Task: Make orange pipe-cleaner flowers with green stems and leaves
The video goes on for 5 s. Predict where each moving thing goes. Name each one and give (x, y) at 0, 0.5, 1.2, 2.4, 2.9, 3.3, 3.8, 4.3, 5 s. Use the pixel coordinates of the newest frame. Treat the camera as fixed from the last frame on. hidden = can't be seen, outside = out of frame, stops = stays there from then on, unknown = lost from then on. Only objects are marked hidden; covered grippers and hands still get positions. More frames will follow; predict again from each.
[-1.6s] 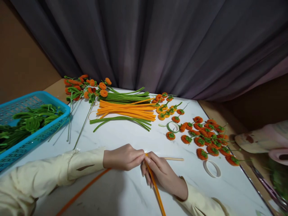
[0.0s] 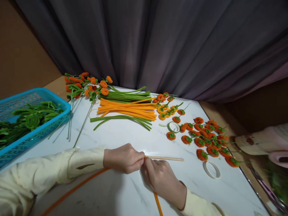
orange pipe cleaners: (156, 196) (156, 196) (149, 184) stops

